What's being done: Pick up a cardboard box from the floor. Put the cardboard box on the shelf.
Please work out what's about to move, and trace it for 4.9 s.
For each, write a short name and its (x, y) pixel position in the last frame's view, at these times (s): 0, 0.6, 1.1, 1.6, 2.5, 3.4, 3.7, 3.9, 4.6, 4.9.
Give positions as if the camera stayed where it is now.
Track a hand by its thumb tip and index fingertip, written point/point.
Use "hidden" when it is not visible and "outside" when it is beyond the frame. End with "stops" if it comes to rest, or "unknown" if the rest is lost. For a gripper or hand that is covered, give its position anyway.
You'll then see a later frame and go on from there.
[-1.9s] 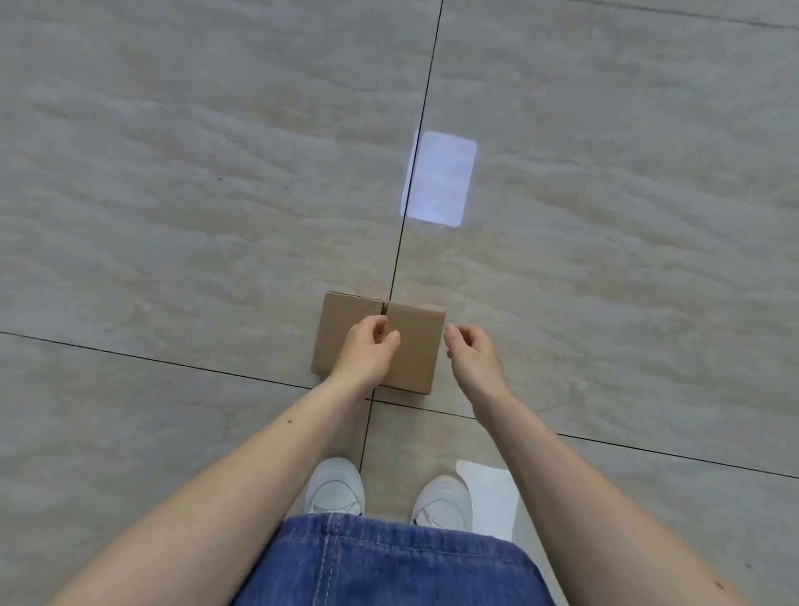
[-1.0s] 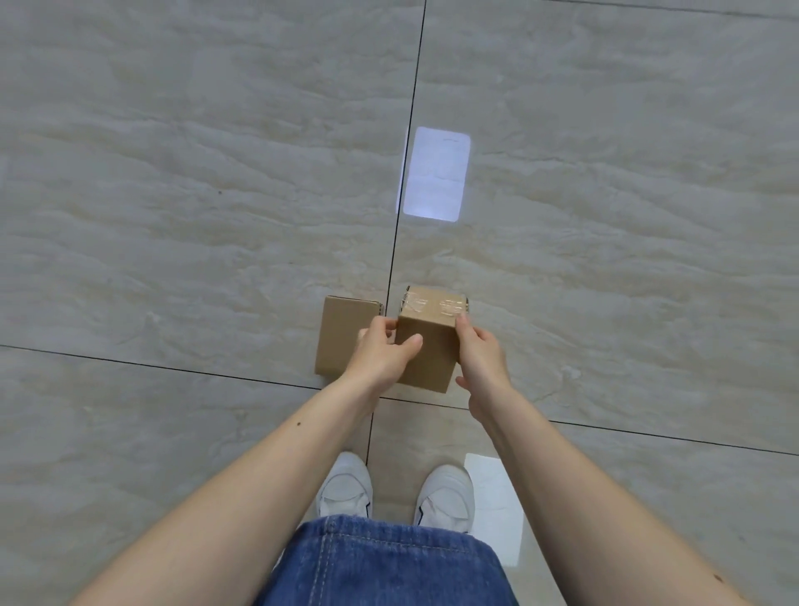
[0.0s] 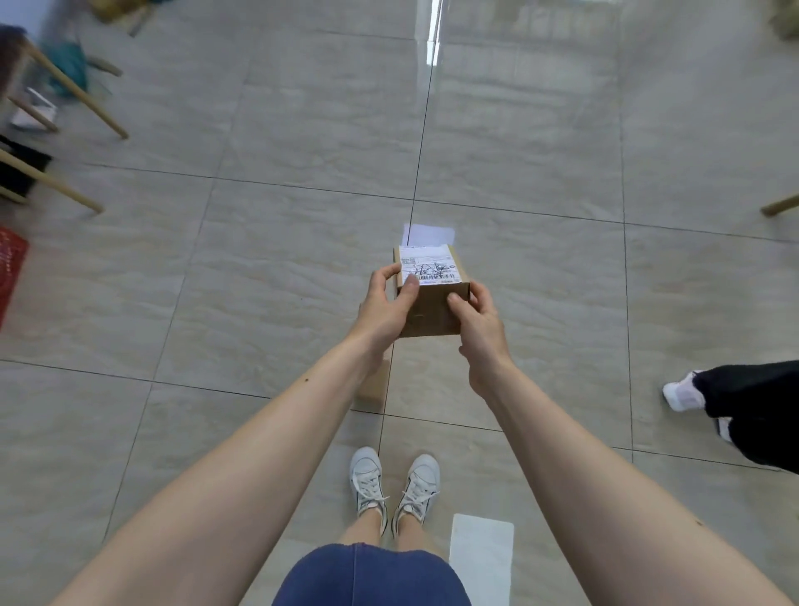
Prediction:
small cardboard box with white label: (431, 290) (432, 250) (412, 222) (431, 200) (432, 106) outside outside outside outside outside
left hand: (417, 276)/(406, 270) (410, 227)/(354, 211) (377, 203)/(356, 202) (371, 157)/(361, 170) (384, 84)/(381, 116) outside outside outside outside outside
right hand: (450, 297)/(454, 280) (476, 238)/(477, 230) (462, 196)/(470, 204) (497, 161)/(485, 182) (484, 64)/(496, 111) outside outside outside outside outside

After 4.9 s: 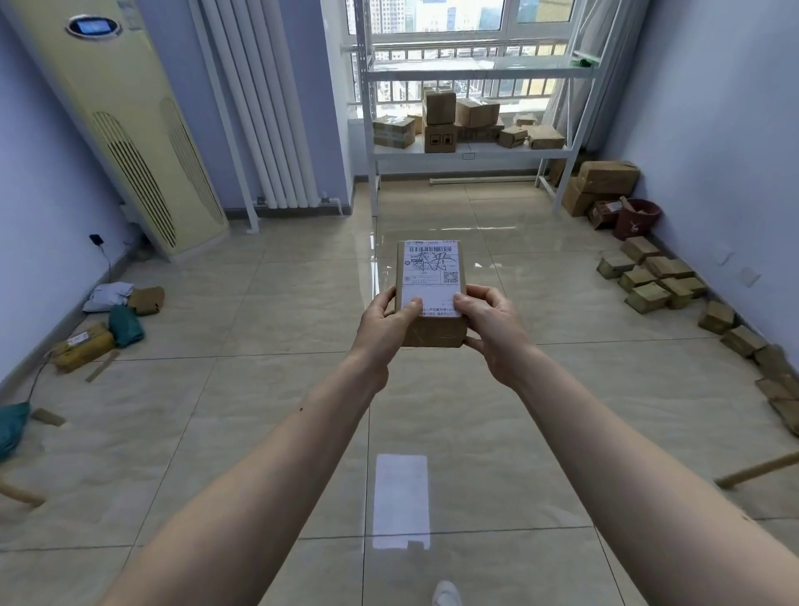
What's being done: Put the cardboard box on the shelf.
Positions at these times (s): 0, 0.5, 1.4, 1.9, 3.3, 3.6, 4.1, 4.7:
small cardboard box with white label: (431, 292) (419, 200) (406, 120) (405, 97) (402, 61) (400, 57) (400, 51) (401, 49)
left hand: (421, 299)/(412, 283) (411, 205)/(404, 197) (401, 122)/(393, 123) (400, 99)/(395, 99) (399, 61)/(398, 62) (397, 57)/(396, 58) (397, 51)/(396, 53) (398, 48)/(396, 50)
right hand: (453, 295)/(458, 289) (435, 201)/(439, 202) (417, 120)/(420, 122) (414, 97)/(418, 100) (409, 62)/(411, 65) (406, 57)/(408, 61) (406, 51)/(407, 54) (406, 48)/(408, 51)

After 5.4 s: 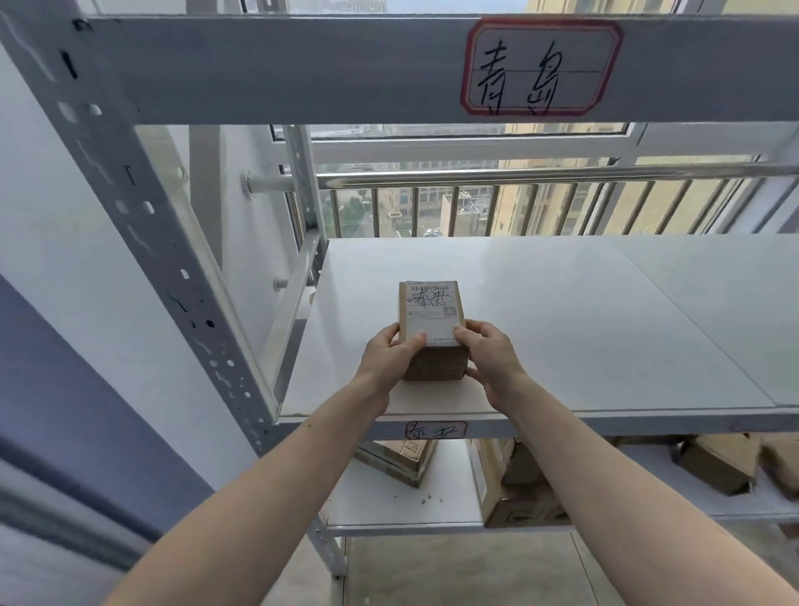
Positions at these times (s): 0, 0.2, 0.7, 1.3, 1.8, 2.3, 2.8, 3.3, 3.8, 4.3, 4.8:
small cardboard box with white label: (433, 330) (431, 327) (428, 326) (423, 310) (417, 295) (418, 295) (419, 295) (419, 295) (419, 295) hidden hidden
left hand: (424, 335)/(422, 327) (422, 328)/(418, 322) (422, 342)/(415, 324) (416, 323)/(413, 305) (409, 308)/(408, 293) (409, 307)/(402, 298) (384, 314)/(370, 310) (353, 342)/(345, 338) (210, 528)/(195, 520) outside unknown
right hand: (455, 328)/(453, 326) (452, 325)/(445, 322) (444, 330)/(459, 322) (439, 312)/(445, 306) (431, 297)/(439, 294) (434, 293)/(447, 295) (445, 313)/(457, 315) (404, 337)/(407, 335) (262, 480)/(262, 476) outside unknown

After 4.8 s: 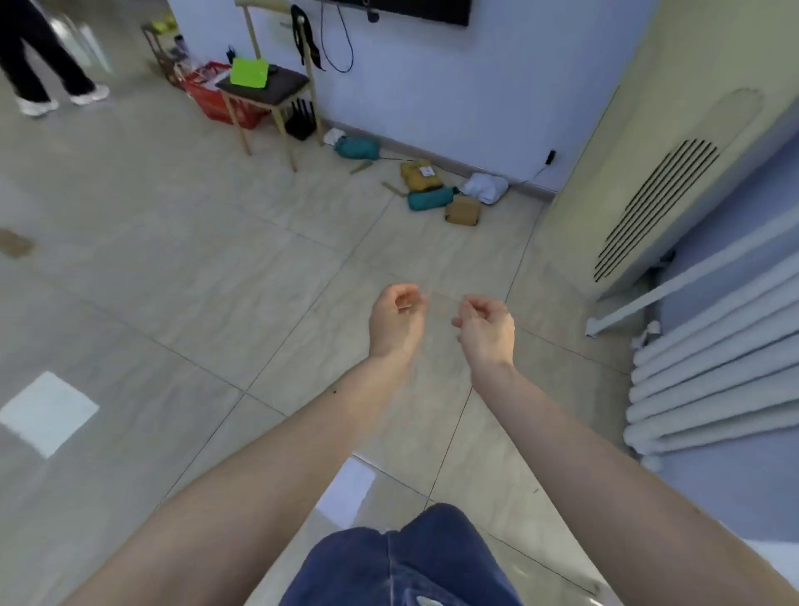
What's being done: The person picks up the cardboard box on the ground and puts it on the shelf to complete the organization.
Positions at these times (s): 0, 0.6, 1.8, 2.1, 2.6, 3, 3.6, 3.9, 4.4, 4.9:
left hand: (421, 298)/(420, 290) (234, 245)/(231, 244) outside outside outside outside outside outside outside outside
right hand: (465, 304)/(461, 300) (278, 233)/(276, 231) outside outside outside outside outside outside outside outside

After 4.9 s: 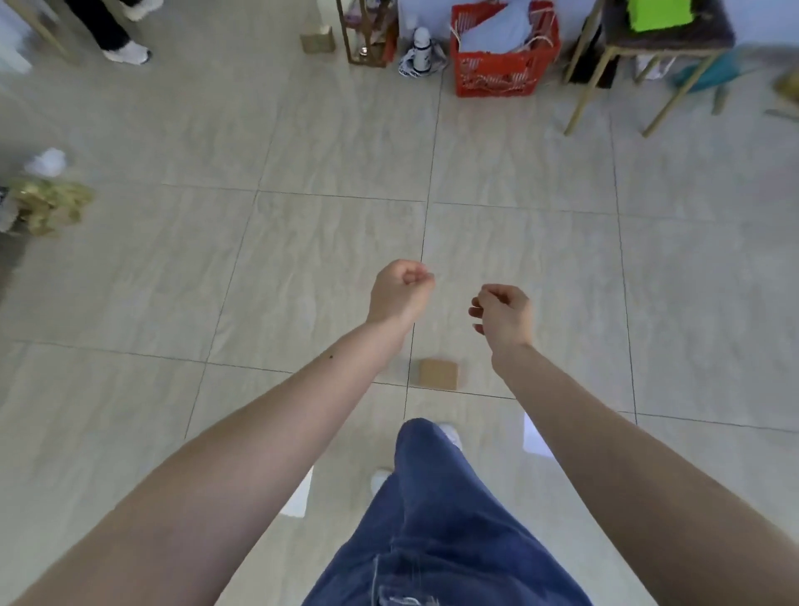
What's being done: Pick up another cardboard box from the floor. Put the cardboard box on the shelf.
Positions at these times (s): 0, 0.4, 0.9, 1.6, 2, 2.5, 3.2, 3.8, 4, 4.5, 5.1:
small taped cardboard box with white label: (438, 374) (438, 374) (438, 374) (438, 374) (438, 374) (438, 374) (438, 374) (445, 360) (454, 349) (494, 319) (524, 285)
left hand: (427, 277)/(427, 270) (477, 236)/(478, 234) (518, 218)/(519, 217) (477, 298)/(480, 297) (464, 344)/(465, 336) (448, 367)/(455, 354) (444, 372)/(450, 365) (452, 356)/(463, 343) (456, 346)/(474, 332) (472, 319)/(529, 306) (565, 252)/(565, 256)
right hand: (486, 298)/(481, 289) (513, 278)/(512, 268) (528, 276)/(531, 267) (480, 364)/(483, 362) (459, 377)/(460, 381) (450, 377)/(449, 396) (444, 379)/(445, 388) (452, 366)/(455, 373) (457, 357)/(466, 366) (511, 324)/(505, 346) (502, 302)/(525, 327)

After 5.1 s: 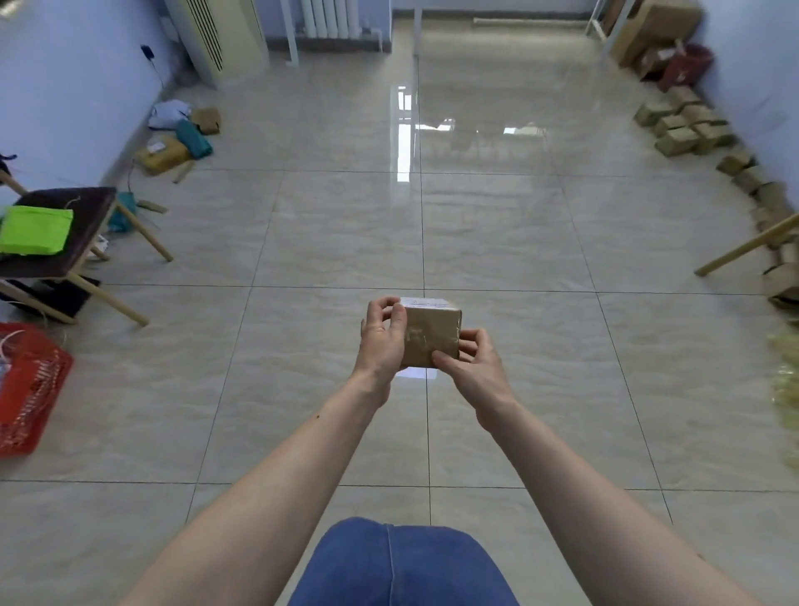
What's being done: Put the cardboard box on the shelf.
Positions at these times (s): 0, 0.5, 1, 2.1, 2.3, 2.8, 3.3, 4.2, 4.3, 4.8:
small taped cardboard box with white label: (427, 334) (436, 330) (440, 323) (461, 341) (459, 331) (473, 342) (472, 316) (501, 230) (494, 208) (464, 113)
left hand: (400, 301)/(406, 300) (413, 311)/(415, 307) (410, 290)/(381, 301) (428, 319)/(426, 313) (431, 316)/(415, 316) (452, 318)/(444, 323) (456, 299)/(442, 291) (484, 220)/(468, 221) (477, 200)/(459, 201) (452, 114)/(441, 123)
right hand: (433, 355)/(450, 338) (448, 299)/(462, 328) (466, 307)/(474, 313) (491, 319)/(490, 317) (477, 314)/(493, 316) (493, 315)/(486, 308) (486, 300)/(491, 303) (510, 229)/(514, 236) (504, 210)/(508, 218) (480, 125)/(481, 131)

